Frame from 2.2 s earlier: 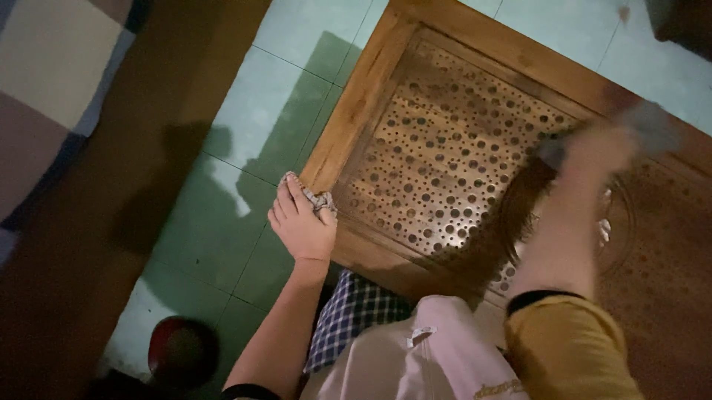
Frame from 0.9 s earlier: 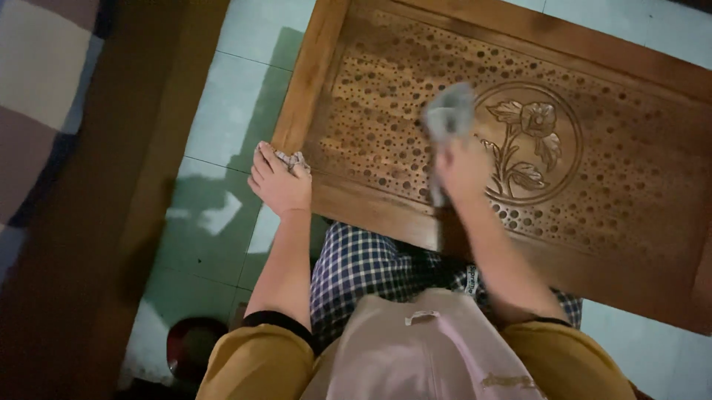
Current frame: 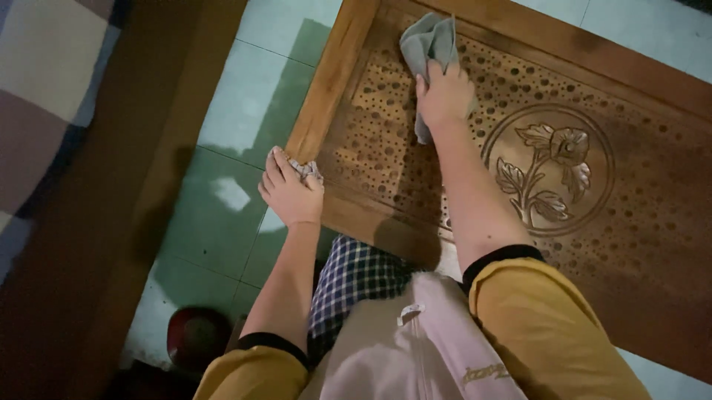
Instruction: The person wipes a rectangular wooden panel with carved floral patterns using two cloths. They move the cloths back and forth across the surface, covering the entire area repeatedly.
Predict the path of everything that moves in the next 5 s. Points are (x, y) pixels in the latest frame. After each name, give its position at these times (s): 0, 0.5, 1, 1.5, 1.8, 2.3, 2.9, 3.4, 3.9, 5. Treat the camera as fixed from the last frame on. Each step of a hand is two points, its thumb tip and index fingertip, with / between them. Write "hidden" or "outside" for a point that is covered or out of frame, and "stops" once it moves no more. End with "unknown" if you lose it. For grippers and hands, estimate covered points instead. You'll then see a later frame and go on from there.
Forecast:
gray cloth: (431, 56) (448, 178) (494, 65) (452, 202) (657, 282) (509, 255) (512, 252) (612, 267) (676, 263) (670, 130)
pink patterned cloth: (298, 169) (300, 168) (300, 168) (298, 167) (297, 180) (460, 237) (462, 237) (436, 205) (411, 158) (487, 82)
left hand: (301, 176)/(276, 150) (307, 181)/(275, 147) (305, 180)/(277, 147) (302, 170)/(273, 149) (310, 185)/(288, 162) (475, 268)/(477, 238) (478, 271)/(480, 244) (454, 224)/(445, 193) (427, 174)/(420, 144) (500, 101)/(496, 71)
right hand: (420, 75)/(430, 66) (438, 205)/(450, 191) (473, 84)/(491, 81) (445, 233)/(454, 219) (629, 290)/(642, 300) (487, 283)/(504, 270) (490, 279)/(503, 267) (578, 273)/(582, 273) (644, 264)/(661, 267) (640, 147)/(655, 154)

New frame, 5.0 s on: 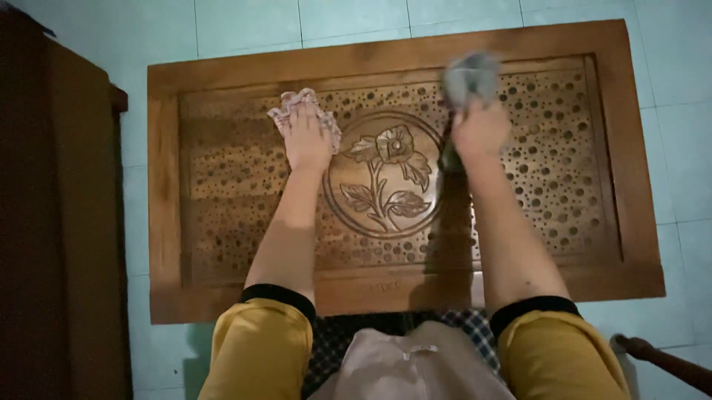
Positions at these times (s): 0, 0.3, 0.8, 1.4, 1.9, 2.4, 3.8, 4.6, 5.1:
gray cloth: (471, 87) (394, 78) (592, 78) (385, 137) (610, 196) (393, 224) (490, 262) (387, 271) (414, 262)
pink patterned cloth: (305, 119) (354, 97) (196, 127) (349, 153) (199, 227) (357, 224) (271, 283) (352, 272) (331, 270)
left hand: (325, 129)/(310, 106) (379, 122)/(373, 92) (206, 129)/(201, 111) (372, 175)/(364, 147) (214, 233)/(195, 211) (380, 252)/(372, 222) (294, 288)/(276, 266) (370, 297)/(365, 269) (353, 292)/(342, 272)
right hand: (457, 112)/(475, 110) (384, 108)/(394, 91) (583, 105)/(593, 90) (381, 170)/(388, 155) (587, 218)/(604, 208) (386, 259)/(397, 247) (465, 286)/(480, 281) (385, 306)/(393, 286) (399, 293)/(409, 287)

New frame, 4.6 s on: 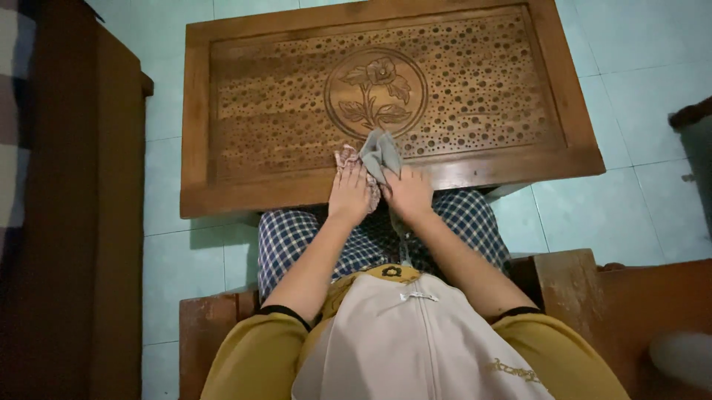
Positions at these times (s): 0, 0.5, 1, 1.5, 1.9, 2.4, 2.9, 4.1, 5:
gray cloth: (382, 159) (403, 148) (453, 144) (492, 143) (418, 144) (386, 147) (381, 134) (385, 87) (436, 38)
pink patterned cloth: (354, 169) (336, 164) (296, 167) (265, 175) (329, 162) (348, 160) (347, 145) (350, 101) (318, 59)
left hand: (369, 188)/(364, 168) (355, 180)/(345, 169) (315, 176)/(301, 157) (286, 180)/(268, 164) (338, 178)/(333, 165) (353, 176)/(349, 161) (358, 159)/(348, 141) (359, 116)/(352, 98) (338, 69)/(327, 52)
right hand: (382, 190)/(388, 174) (393, 176)/(401, 174) (439, 166)/(446, 163) (474, 162)/(487, 154) (419, 170)/(428, 168) (390, 170)/(395, 158) (384, 158)/(389, 148) (386, 110)/(392, 101) (420, 63)/(430, 63)

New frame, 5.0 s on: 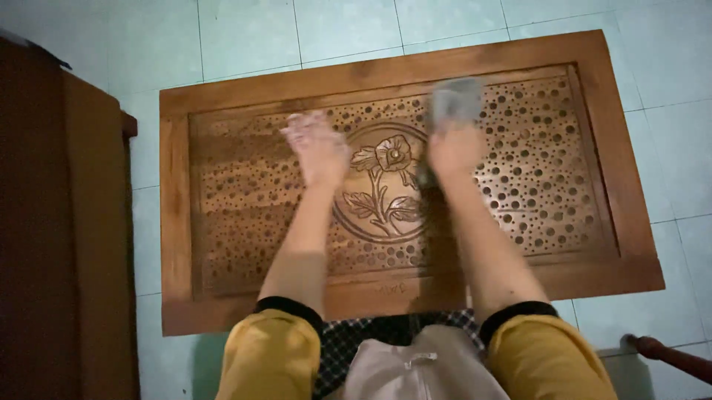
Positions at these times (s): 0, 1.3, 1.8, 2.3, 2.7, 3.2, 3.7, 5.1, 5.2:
gray cloth: (454, 108) (574, 90) (400, 131) (585, 152) (472, 163) (522, 189) (478, 229) (545, 264) (552, 266)
pink patterned cloth: (311, 132) (202, 147) (341, 144) (226, 199) (298, 192) (280, 230) (284, 261) (241, 292) (239, 296)
left hand: (335, 144)/(322, 122) (214, 153)/(201, 132) (346, 166)/(338, 144) (244, 213)/(239, 207) (316, 208)/(308, 196) (299, 241)/(293, 222) (309, 284)/(302, 269) (265, 295)/(250, 277) (266, 297)/(244, 276)
right hand: (434, 137)/(446, 135) (562, 115)/(574, 102) (401, 160)/(408, 147) (562, 175)/(580, 174) (460, 188)/(470, 183) (504, 222)/(515, 217) (461, 258)/(469, 252) (517, 283)/(532, 274) (514, 280)/(532, 271)

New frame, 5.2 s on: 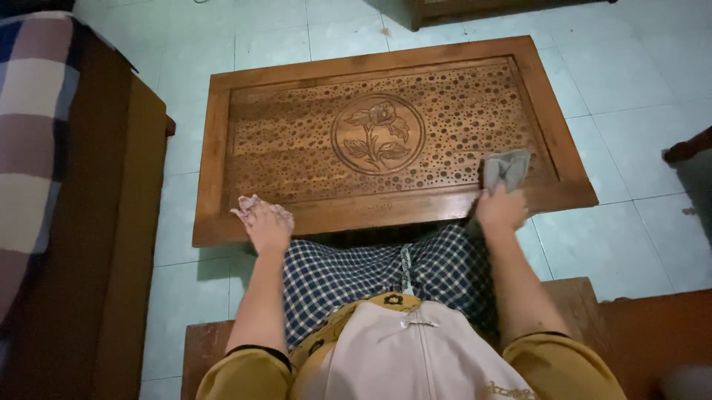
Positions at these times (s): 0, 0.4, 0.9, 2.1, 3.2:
gray cloth: (504, 176) (396, 182) (388, 176) (480, 123) (392, 73)
pink patterned cloth: (261, 213) (346, 201) (343, 192) (275, 162) (330, 85)
left hand: (283, 215)/(267, 200) (356, 215)/(354, 199) (352, 206)/(341, 187) (293, 168)/(281, 153) (334, 100)/(337, 98)
right hand: (477, 190)/(492, 186) (403, 209)/(409, 202) (389, 201)/(398, 195) (463, 139)/(474, 140) (400, 86)/(403, 95)

